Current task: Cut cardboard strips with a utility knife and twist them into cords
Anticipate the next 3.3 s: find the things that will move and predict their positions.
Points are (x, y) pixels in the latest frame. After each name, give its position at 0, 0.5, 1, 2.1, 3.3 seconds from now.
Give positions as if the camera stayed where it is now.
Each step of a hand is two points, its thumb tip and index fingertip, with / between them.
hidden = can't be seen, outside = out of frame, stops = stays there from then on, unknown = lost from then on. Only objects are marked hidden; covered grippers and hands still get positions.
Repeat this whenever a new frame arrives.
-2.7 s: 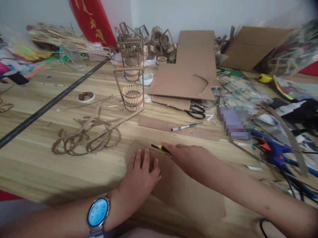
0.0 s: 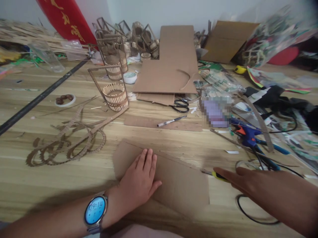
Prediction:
yellow and black utility knife: hidden hidden (168, 148) (128, 141) (127, 141)
left hand: (160, 180)/(154, 157) (164, 206)/(158, 160) (149, 188)/(140, 155) (136, 189)/(131, 154) (138, 190)/(131, 154)

